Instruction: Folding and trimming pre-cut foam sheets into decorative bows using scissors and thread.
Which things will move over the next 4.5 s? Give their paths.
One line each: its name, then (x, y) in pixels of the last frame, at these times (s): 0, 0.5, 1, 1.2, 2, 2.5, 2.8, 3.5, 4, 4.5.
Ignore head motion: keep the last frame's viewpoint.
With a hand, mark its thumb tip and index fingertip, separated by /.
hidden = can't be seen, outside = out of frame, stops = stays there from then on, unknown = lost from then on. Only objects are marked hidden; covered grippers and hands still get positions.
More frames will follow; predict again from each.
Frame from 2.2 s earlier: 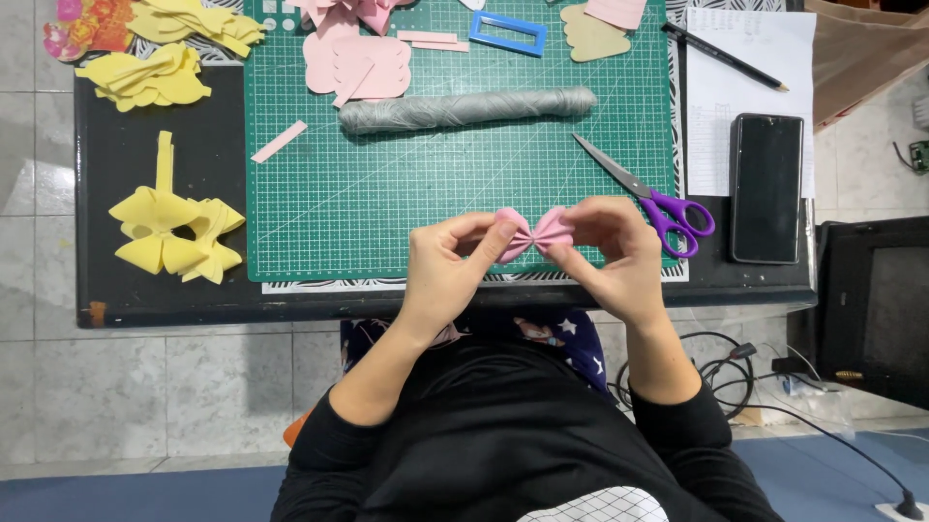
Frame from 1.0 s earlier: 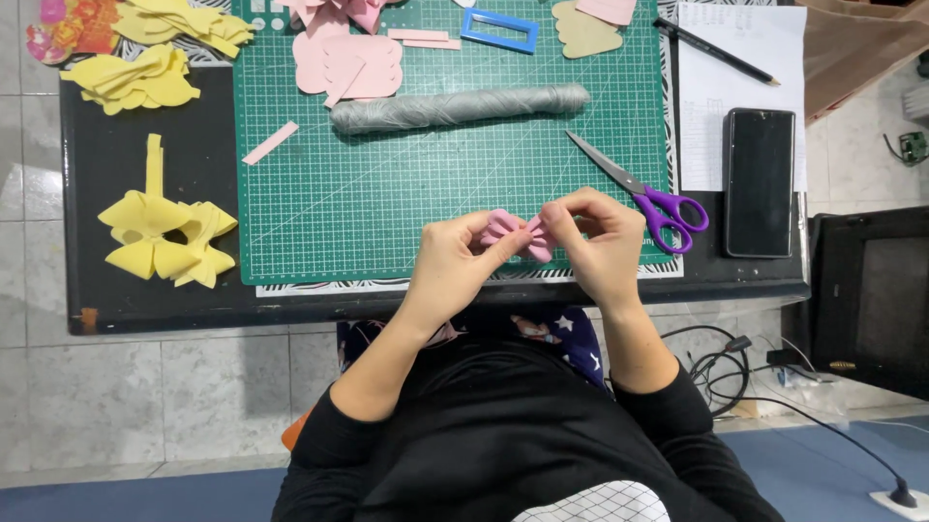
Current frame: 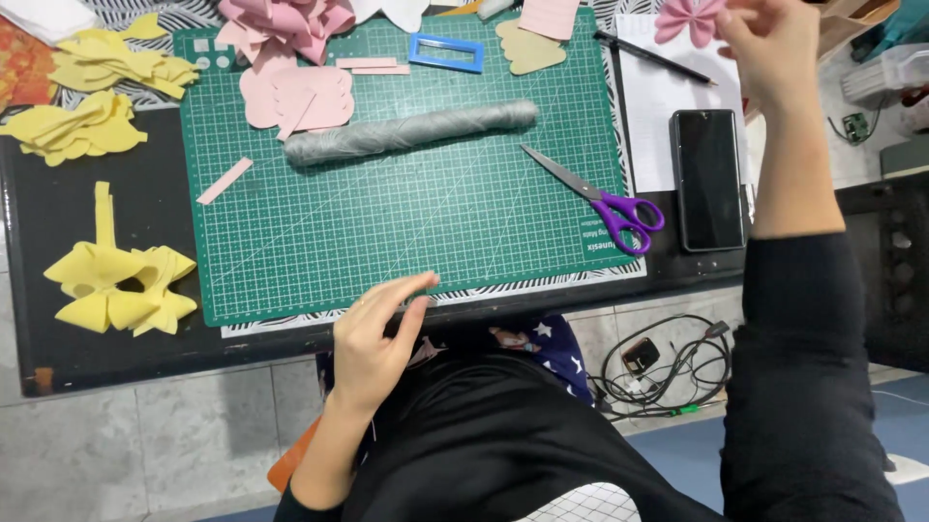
pink pleated foam bow: (691, 19) outside (638, 7) (638, 7) (638, 7) (638, 7) (638, 7) (638, 7) hidden hidden
narrow pink foam strip: (367, 62) (367, 62) (367, 62) (352, 71) outside outside (640, 13) (640, 13) hidden hidden
pink scalloped foam piece: (315, 97) (315, 97) (315, 97) (315, 97) (315, 97) (319, 103) (317, 108) (460, 187) (469, 247) (467, 244)
left hand: (428, 301)/(429, 276) (385, 326)/(384, 306) (404, 331)/(407, 314) (374, 348)/(375, 332) (303, 119)/(300, 113) (300, 108)/(288, 80) (299, 112)/(283, 83) (438, 181)/(445, 184) (454, 273)/(450, 273) (465, 267)/(460, 273)
right hand: (719, 14)/(726, 1) outside (411, 57)/(403, 41) (376, 72)/(378, 59) outside outside outside (585, 164)/(586, 150) (515, 260)/(511, 257) (494, 263)/(496, 262)

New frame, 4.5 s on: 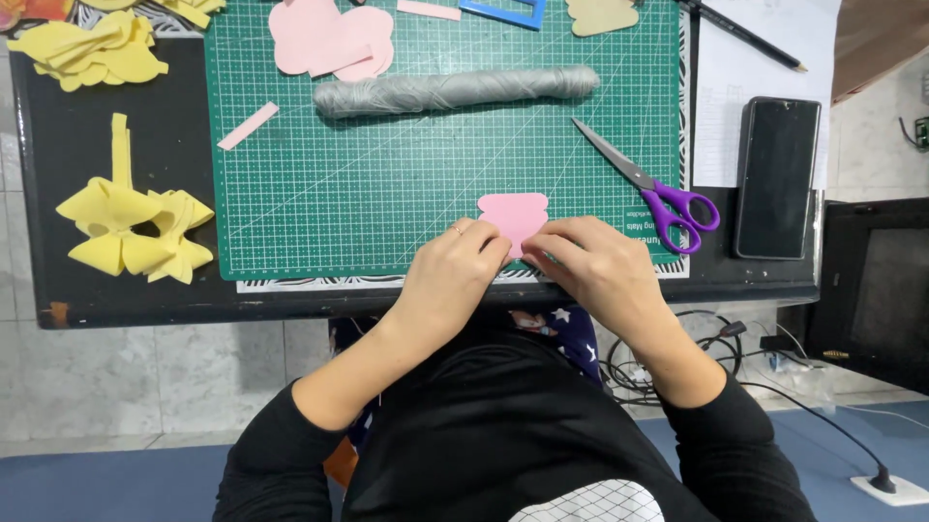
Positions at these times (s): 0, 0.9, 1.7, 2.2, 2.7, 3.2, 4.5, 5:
left hand: (505, 244)/(498, 251) (511, 244)/(503, 247) (512, 233)/(500, 236) (516, 230)/(497, 235) (502, 222)/(504, 234) (509, 229)/(501, 221) (510, 215)/(499, 206) (512, 208)/(502, 208)
right hand: (537, 244)/(539, 243) (537, 236)/(538, 235) (537, 227)/(539, 220) (535, 221)/(538, 220) (535, 222)/(539, 222) (536, 224)/(538, 214) (536, 217)/(534, 197) (531, 214)/(538, 209)

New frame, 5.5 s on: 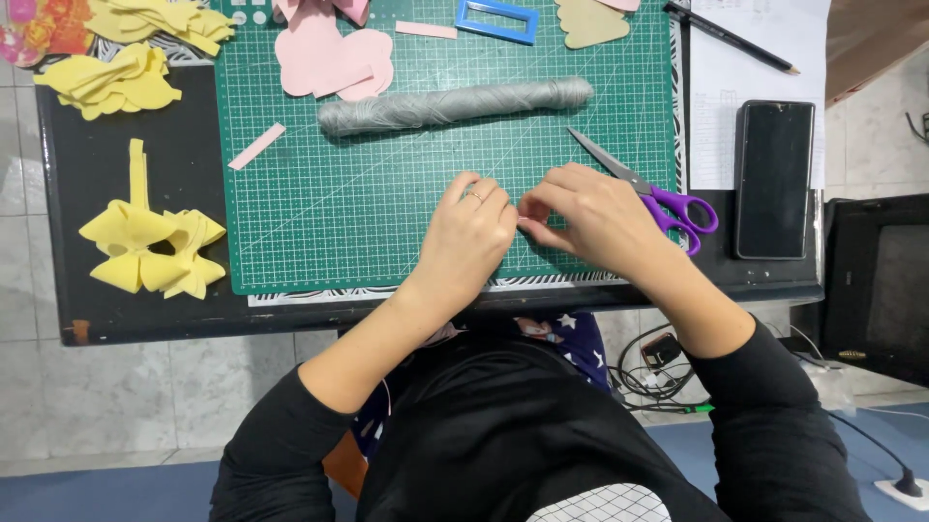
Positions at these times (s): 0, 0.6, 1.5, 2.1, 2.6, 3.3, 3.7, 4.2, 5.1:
pink scalloped foam piece: (520, 220) (527, 202) (389, 202) (510, 175) (518, 169) (510, 177) (497, 151) (495, 136) (532, 183)
left hand: (514, 206)/(502, 216) (516, 198)/(508, 197) (386, 220)/(387, 215) (497, 184)/(511, 186) (501, 181)/(514, 187) (499, 186)/(512, 194) (484, 170)/(498, 170) (475, 158)/(475, 152) (519, 161)/(507, 165)
right hand: (525, 216)/(534, 210) (589, 198)/(597, 187) (445, 215)/(451, 213) (579, 168)/(574, 163) (615, 155)/(605, 152) (704, 144)/(655, 124) (656, 182)/(664, 156) (634, 262)/(650, 208) (544, 157)/(538, 157)

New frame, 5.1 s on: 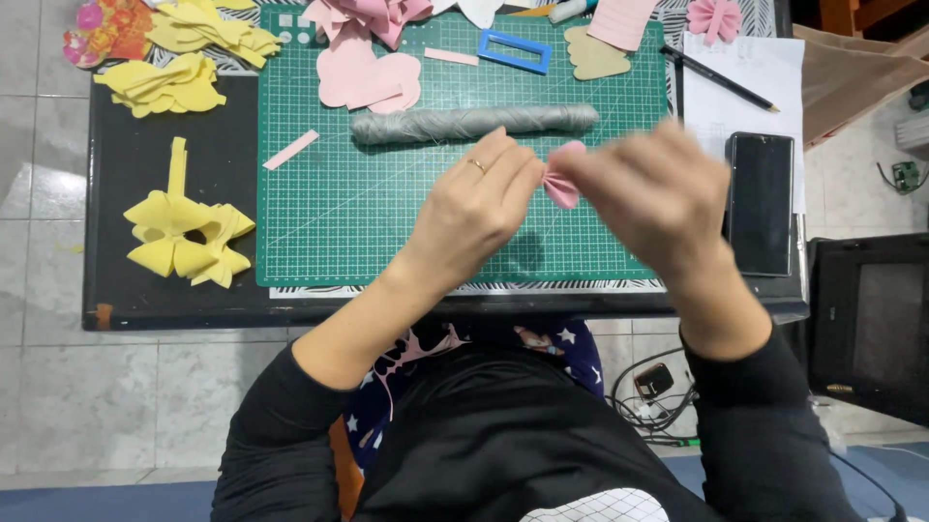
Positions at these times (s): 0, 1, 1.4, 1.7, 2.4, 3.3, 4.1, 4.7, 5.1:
pink scalloped foam piece: (557, 177) (564, 201) (565, 218) (561, 220) (549, 192) (562, 210) (564, 216) (565, 221) (537, 244)
left hand: (547, 156)/(536, 160) (530, 172)/(541, 180) (534, 189)/(542, 193) (542, 190)/(548, 195) (536, 196)/(537, 190) (542, 213)/(543, 207) (543, 184)/(537, 178) (544, 223)/(547, 216) (525, 243)/(530, 240)
right hand: (568, 155)/(562, 155) (566, 128)/(554, 130) (574, 148)/(562, 155) (584, 182)/(563, 182) (557, 230)/(549, 231) (585, 147)/(584, 147) (544, 180)/(546, 178) (546, 197)/(550, 206) (531, 229)/(531, 225)

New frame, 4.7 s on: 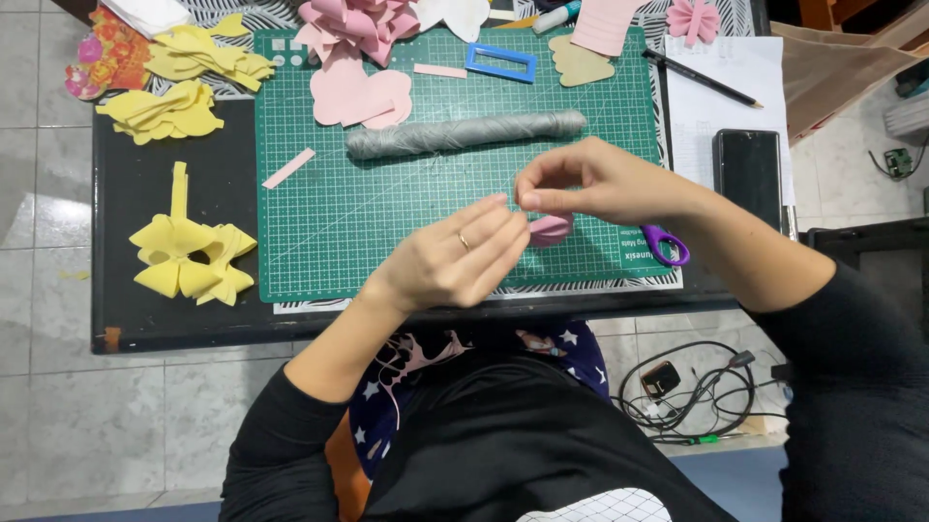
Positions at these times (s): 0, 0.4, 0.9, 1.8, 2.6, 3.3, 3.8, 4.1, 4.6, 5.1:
pink scalloped foam piece: (544, 229) (523, 253) (504, 241) (521, 246) (508, 252) stops
left hand: (524, 233)/(527, 226) (508, 252)/(514, 248) (496, 233)/(505, 238) (505, 248)/(507, 249) (501, 252)/(502, 252) (497, 248)/(496, 249) (501, 246)/(500, 247) (503, 248)/(496, 250) (500, 252)/(494, 256) (496, 246)/(496, 248)
right hand: (528, 206)/(532, 215) (517, 237)/(517, 233) (519, 251)/(514, 248) (517, 263)/(517, 255) (512, 236)/(516, 237) (515, 244)/(514, 240) (514, 240)/(512, 238) (515, 243)/(513, 241) (510, 256)/(515, 251) (514, 249)/(519, 250)

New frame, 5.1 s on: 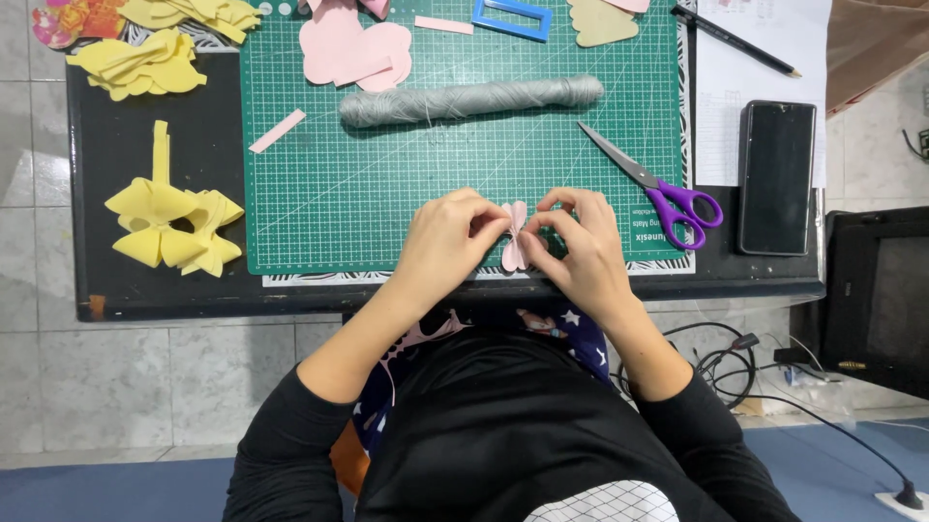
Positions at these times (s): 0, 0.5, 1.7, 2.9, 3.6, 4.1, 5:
left hand: (502, 224)/(502, 226) (494, 217)/(490, 222) (508, 238)/(508, 234) (501, 230)/(496, 232) (502, 234)/(494, 238) (502, 237)/(495, 238) (491, 231)/(482, 243)

